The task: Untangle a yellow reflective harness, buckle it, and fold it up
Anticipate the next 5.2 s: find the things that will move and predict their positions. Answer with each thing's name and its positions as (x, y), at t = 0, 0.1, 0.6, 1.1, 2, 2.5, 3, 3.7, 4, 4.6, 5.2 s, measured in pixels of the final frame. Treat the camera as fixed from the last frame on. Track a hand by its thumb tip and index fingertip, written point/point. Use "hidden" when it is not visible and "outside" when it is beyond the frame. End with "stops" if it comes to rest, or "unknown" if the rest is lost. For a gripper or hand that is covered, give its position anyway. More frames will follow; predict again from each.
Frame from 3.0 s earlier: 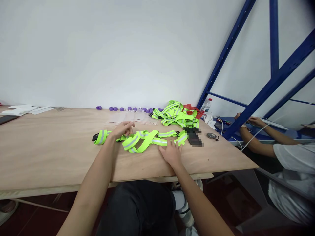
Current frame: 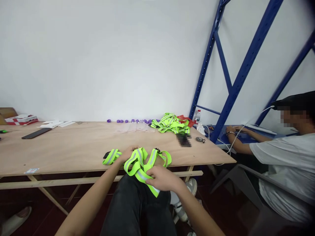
yellow reflective harness: (141, 164) (140, 167) (163, 156) (158, 155) (152, 147) (142, 140) (137, 134) (137, 135) (139, 142) (145, 143) (146, 144)
left hand: (143, 148)/(144, 147) (142, 150)/(142, 148) (129, 117)/(134, 113) (152, 142)/(154, 143) (107, 98)/(99, 94) (105, 102)/(101, 97) (100, 87)/(101, 92) (107, 104)/(106, 107) (111, 117)/(110, 119) (142, 140)/(142, 136) (144, 150)/(147, 148)
right hand: (147, 182)/(155, 183) (150, 178)/(159, 181) (196, 112)/(186, 106) (160, 132)/(165, 102) (180, 145)/(181, 144) (181, 128)/(186, 131) (179, 133)/(182, 132) (172, 135)/(176, 139) (169, 139)/(170, 143) (163, 138)/(164, 141) (155, 143)/(153, 142)

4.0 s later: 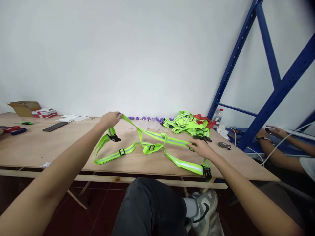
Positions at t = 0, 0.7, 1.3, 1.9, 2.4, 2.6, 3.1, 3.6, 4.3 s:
yellow reflective harness: (152, 144) (158, 145) (159, 147) (160, 146) (162, 147) (159, 145) (153, 145) (156, 146) (156, 146)
left hand: (122, 114)/(121, 117) (155, 142)/(155, 138) (158, 153)/(160, 151) (153, 146)/(154, 143) (162, 153)/(160, 149) (157, 145)/(157, 148) (146, 137)/(147, 140) unknown
right hand: (187, 144)/(188, 148) (178, 140)/(179, 144) (170, 146)/(167, 145) (175, 155)/(173, 146) (175, 153)/(174, 151) (178, 151)/(178, 155) (182, 150)/(181, 151) (182, 149)/(181, 148) (162, 150)/(162, 154)

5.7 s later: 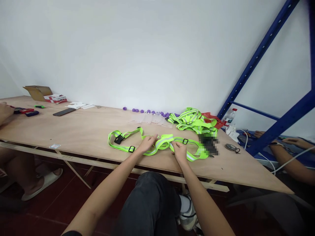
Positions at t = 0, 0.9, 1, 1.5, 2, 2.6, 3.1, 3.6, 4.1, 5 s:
yellow reflective harness: (161, 142) (163, 142) (163, 142) (161, 141) (161, 143) (160, 142) (161, 140) (157, 139) (165, 133) (162, 123)
left hand: (159, 136)/(160, 144) (164, 143)/(165, 140) (163, 140)/(164, 142) (160, 133)/(156, 142) (162, 140)/(161, 143) (160, 143)/(156, 141) (161, 139)/(155, 140) (166, 126)/(158, 128) (176, 83)/(162, 98) (166, 50)/(149, 65)
right hand: (172, 140)/(173, 148) (169, 142)/(173, 151) (169, 142)/(173, 151) (168, 144)/(168, 147) (167, 146)/(164, 146) (167, 145)/(165, 143) (169, 145)/(168, 144) (170, 146)/(169, 137) (180, 124)/(180, 124) (189, 119)/(193, 109)

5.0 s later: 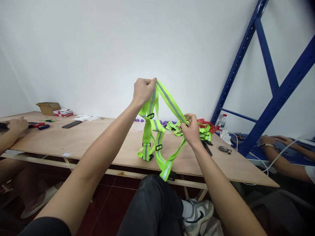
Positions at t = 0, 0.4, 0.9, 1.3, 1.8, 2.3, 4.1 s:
yellow reflective harness: (158, 128) (158, 127) (157, 127) (154, 133) (159, 139) (157, 139) (163, 130)
left hand: (157, 79)/(147, 88) (148, 77)/(145, 86) (153, 94)/(150, 92) (155, 103)/(154, 104) (167, 104)/(165, 91) (165, 104)/(167, 96) (137, 92)/(139, 91)
right hand: (180, 124)/(183, 116) (182, 116)/(182, 121) (190, 108)/(192, 114) (186, 117)/(187, 121) (172, 118)/(173, 122) (162, 151)/(159, 150) (177, 115)/(181, 121)

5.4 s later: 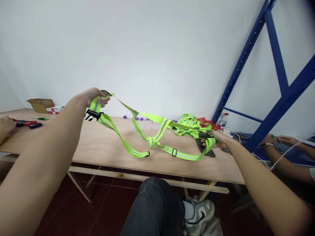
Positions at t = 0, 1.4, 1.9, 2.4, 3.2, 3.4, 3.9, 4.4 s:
yellow reflective harness: (153, 134) (155, 144) (157, 146) (156, 145) (156, 145) stops
left hand: (106, 96)/(111, 94) (183, 150)/(183, 145) (180, 156)/(180, 155) (183, 146)/(182, 148) (188, 164)/(179, 144) (184, 163)/(181, 147) (179, 150)/(177, 152) (185, 162)/(182, 160)
right hand: (202, 131)/(202, 134) (196, 151)/(194, 150) (188, 153)/(190, 151) (184, 148)/(183, 139) (194, 150)/(197, 154) (196, 148)/(199, 152) (194, 148)/(196, 153) (191, 149)/(187, 151)

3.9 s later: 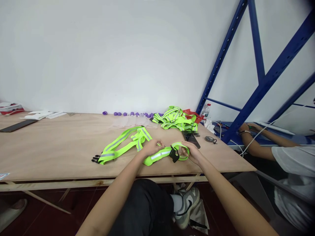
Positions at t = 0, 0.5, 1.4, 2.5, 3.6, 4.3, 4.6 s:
left hand: (164, 146)/(163, 148) (171, 158)/(168, 156) (164, 154)/(164, 160) (98, 147)/(100, 148) (158, 153)/(152, 154) (147, 150)/(150, 147) (152, 157)/(153, 150)
right hand: (180, 143)/(182, 148) (176, 145)/(173, 146) (182, 140)/(184, 130) (181, 154)/(180, 151) stops

